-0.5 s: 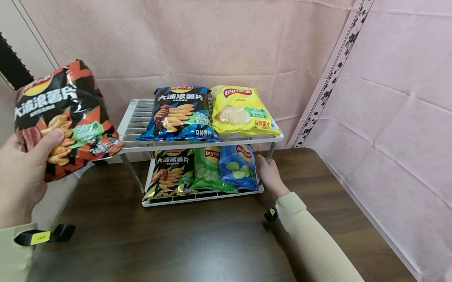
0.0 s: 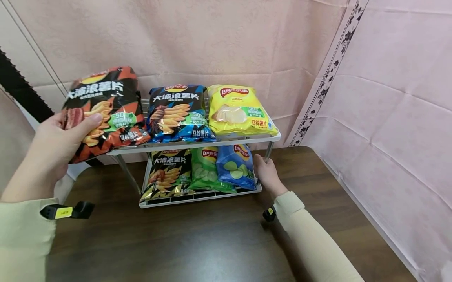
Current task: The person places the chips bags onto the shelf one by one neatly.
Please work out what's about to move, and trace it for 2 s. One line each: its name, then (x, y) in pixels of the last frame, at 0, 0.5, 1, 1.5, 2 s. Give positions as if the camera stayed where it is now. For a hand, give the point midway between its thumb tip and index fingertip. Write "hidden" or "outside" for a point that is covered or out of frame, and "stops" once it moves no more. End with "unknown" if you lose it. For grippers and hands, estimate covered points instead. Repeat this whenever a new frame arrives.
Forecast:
red and black chips bag: (105, 113) (120, 115) stops
left hand: (93, 114) (106, 115) (107, 115) (97, 113) unknown

